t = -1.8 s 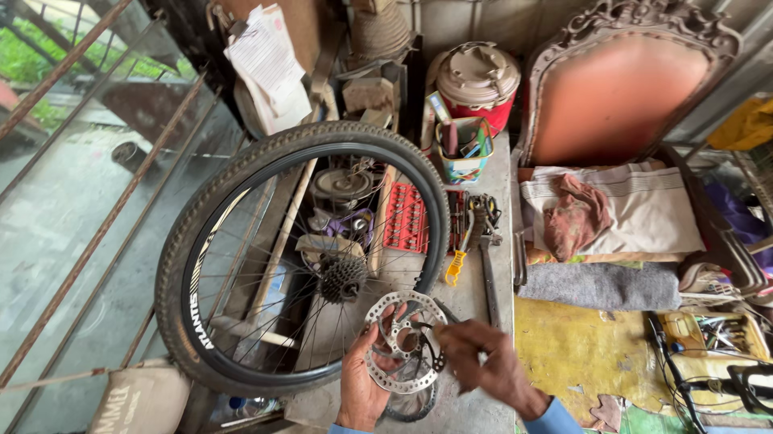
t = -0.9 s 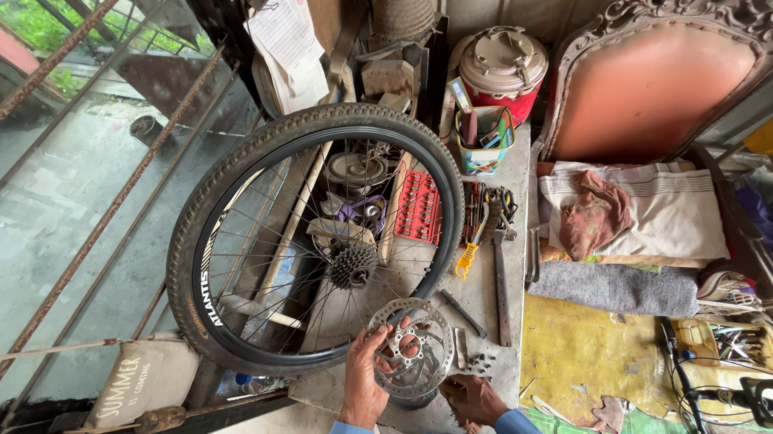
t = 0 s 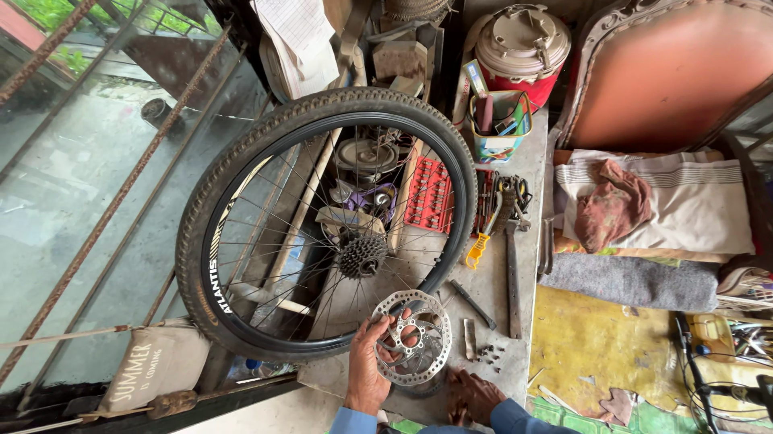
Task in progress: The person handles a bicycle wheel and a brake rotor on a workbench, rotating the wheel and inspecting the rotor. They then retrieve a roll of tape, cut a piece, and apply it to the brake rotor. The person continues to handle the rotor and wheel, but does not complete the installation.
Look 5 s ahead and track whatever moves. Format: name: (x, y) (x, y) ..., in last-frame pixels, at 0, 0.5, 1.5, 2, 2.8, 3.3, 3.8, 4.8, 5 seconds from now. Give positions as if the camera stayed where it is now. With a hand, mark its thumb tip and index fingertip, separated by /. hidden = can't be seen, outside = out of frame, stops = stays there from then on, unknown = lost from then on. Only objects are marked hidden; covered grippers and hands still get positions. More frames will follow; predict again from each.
shiny silver brake rotor: (409, 336) (423, 338) (401, 351) (405, 368) (402, 354) (355, 313) (344, 309) (344, 295) (343, 296)
small brown rag: (459, 405) (435, 325) (486, 285) stops
left hand: (384, 319)/(389, 318) (394, 313)/(400, 314) (376, 331)/(383, 334) (387, 352)/(395, 356) (395, 349)/(397, 348) (348, 293)/(344, 277) (338, 271)/(334, 257) (337, 263)/(331, 251) (336, 263)/(330, 251)
right hand: (454, 400)/(437, 360) (441, 333)/(440, 307) (468, 313)/(470, 295) (434, 372)/(426, 370) (437, 355)/(439, 359) (412, 282)/(409, 277) (396, 262)/(393, 262) (390, 253)/(386, 251) (390, 254)/(386, 252)

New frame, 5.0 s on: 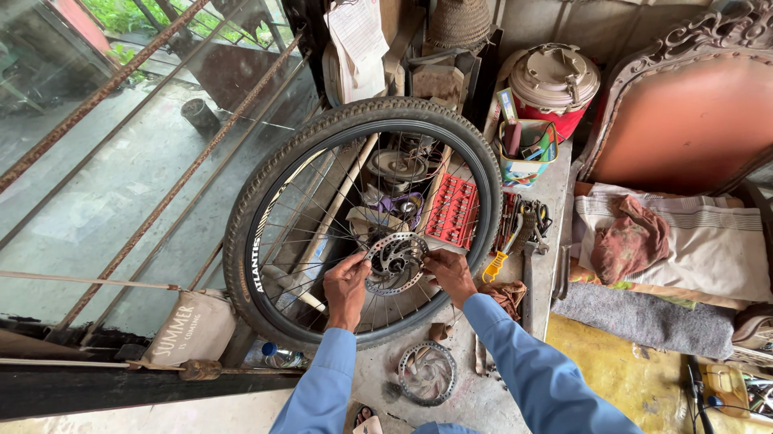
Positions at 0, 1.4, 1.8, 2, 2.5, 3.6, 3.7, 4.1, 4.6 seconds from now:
black bicycle wheel: (362, 227) (362, 227) (362, 227) (362, 227) (362, 227) (395, 254) (400, 258) (429, 282) (508, 315)
shiny silver brake rotor: (396, 264) (449, 358) (435, 362) (433, 363) (437, 374) (444, 379) stops
left hand: (372, 252)/(366, 241) (422, 345)/(415, 335) (427, 347)/(422, 342) (428, 347)/(423, 339) (323, 218)/(306, 201) (364, 215)/(330, 189) (372, 229)/(338, 200) (400, 287)/(356, 242) (420, 312)/(376, 262)
right hand: (420, 252)/(415, 250) (462, 338)/(465, 345) (447, 359)/(452, 359) (434, 371)/(441, 366) (420, 396)/(428, 384) (527, 284)/(549, 264) (541, 269)/(583, 244) (567, 272)/(607, 237) (678, 330)/(709, 298)

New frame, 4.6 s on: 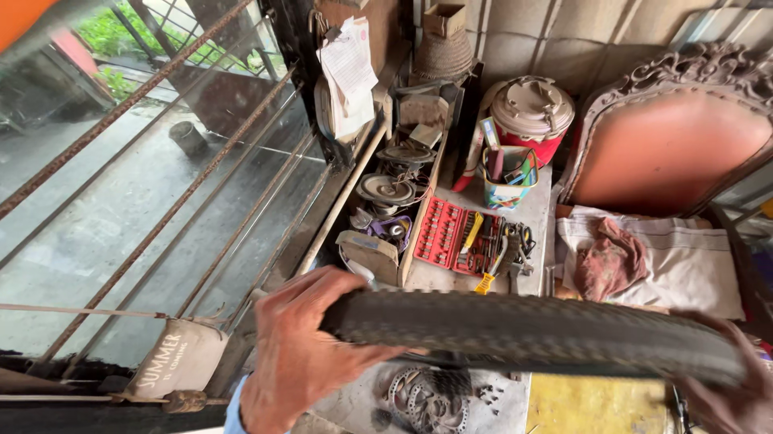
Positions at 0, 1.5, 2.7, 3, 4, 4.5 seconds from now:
black bicycle wheel: (495, 338) (557, 324) (430, 266) (373, 286) (337, 263) (340, 254)
left hand: (411, 340)/(368, 291) (494, 221)/(461, 179) (394, 358)/(396, 247) (317, 328)/(330, 261) (268, 230)/(240, 226) (264, 218)/(224, 207)
right hand: (654, 351)/(680, 319) (619, 380)/(672, 316) (443, 207)/(423, 140) (380, 233)/(370, 186) (451, 323)/(443, 326) (455, 363)/(451, 363)

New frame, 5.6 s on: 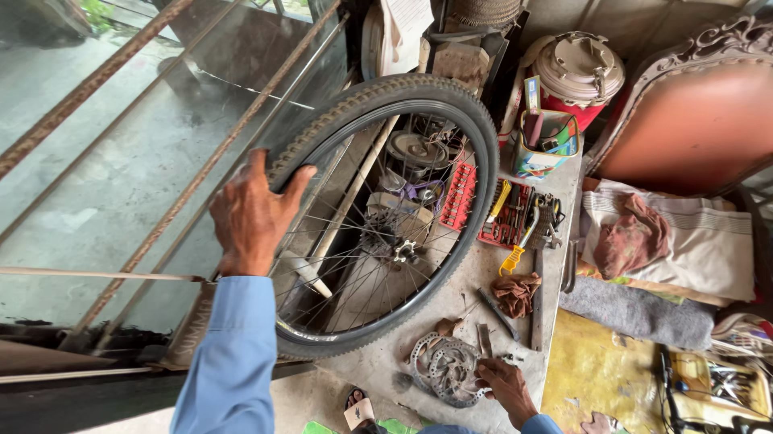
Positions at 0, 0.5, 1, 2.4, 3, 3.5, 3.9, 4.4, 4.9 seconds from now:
black bicycle wheel: (374, 218) (348, 220) (365, 217) (376, 198) (371, 202) (372, 203) (380, 206) stops
small brown sandpaper piece: (447, 325) (447, 325) (447, 325) (447, 325) (447, 325) (439, 319) (421, 261) (351, 205) (353, 204)
left hand: (311, 171)/(270, 163) (301, 177)/(262, 158) (306, 176)/(260, 154) (308, 170)/(260, 158) (307, 171)/(260, 163) (308, 172)/(260, 162) (326, 191)/(284, 134) (325, 200)/(302, 135) (323, 194)/(300, 133)
right hand: (473, 357)/(469, 356) (416, 378)/(417, 377) (431, 367)/(430, 365) (467, 313)/(470, 306) (433, 315)/(444, 306) (435, 302)/(438, 289) (426, 252)/(422, 247) (352, 205)/(346, 193) (351, 209)/(347, 191)

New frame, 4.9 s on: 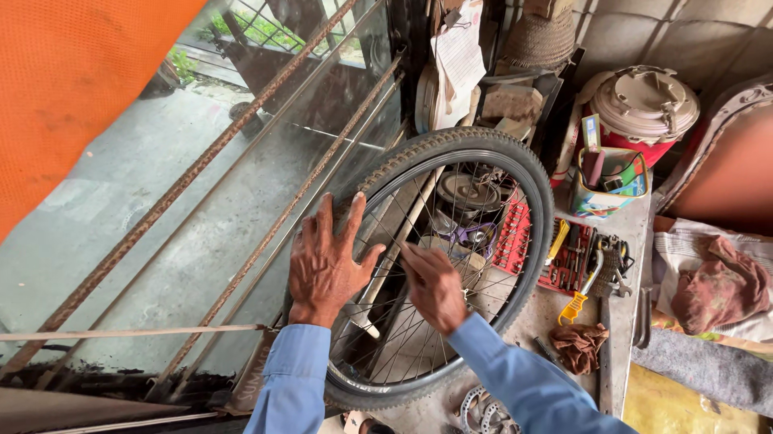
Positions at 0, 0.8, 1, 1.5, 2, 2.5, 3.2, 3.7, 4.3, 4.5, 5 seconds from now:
small brown sandpaper piece: (405, 250) (395, 239) (413, 258) (401, 247) (391, 233) (441, 246) (445, 240) (434, 283) (438, 286) (436, 284) (427, 306)
left hand: (379, 249)/(360, 194) (368, 243)/(357, 194) (368, 242)/(357, 193) (362, 245)/(356, 193) (363, 246)/(356, 194) (362, 247)/(355, 195) (373, 246)/(357, 196) (369, 255)/(356, 206) stops
right hand: (405, 261)/(401, 244) (388, 247)/(386, 231) (407, 268)/(405, 251) (396, 258)/(395, 243) (385, 243)/(383, 231) (446, 253)/(438, 242) (444, 248)/(443, 239) (435, 295)/(429, 280) (437, 302)/(431, 284) (433, 299)/(428, 283) (428, 320)/(419, 306)

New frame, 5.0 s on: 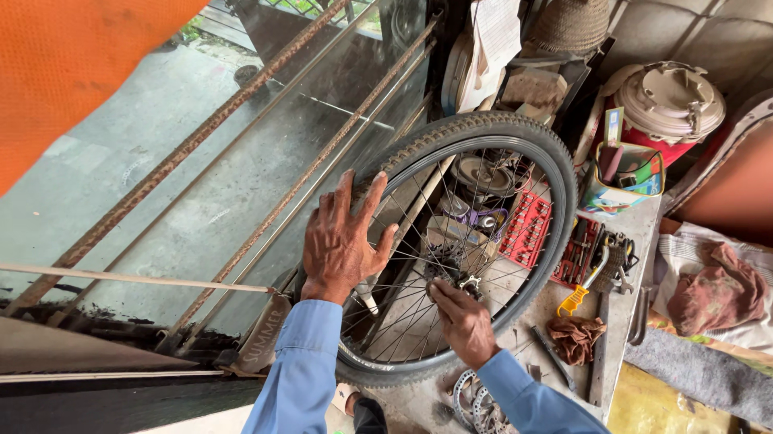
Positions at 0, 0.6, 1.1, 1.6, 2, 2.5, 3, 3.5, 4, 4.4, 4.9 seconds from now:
black bicycle wheel: (448, 248) (450, 248) (453, 253) (431, 264) (426, 265) (434, 258) stops
small brown sandpaper piece: (434, 286) (432, 308) (451, 293) (437, 289) (436, 291) (439, 289) (422, 309) (422, 300) (427, 295) (408, 316) (438, 305)
right hand: (438, 298)/(430, 284) (436, 319)/(430, 302) (450, 301)/(451, 282) (436, 299)/(435, 277) (432, 299)/(432, 279) (434, 294)/(437, 277) (422, 311)/(421, 294) (421, 303)/(415, 285) (432, 305)/(424, 289) (410, 315)/(400, 299) (440, 310)/(439, 297)

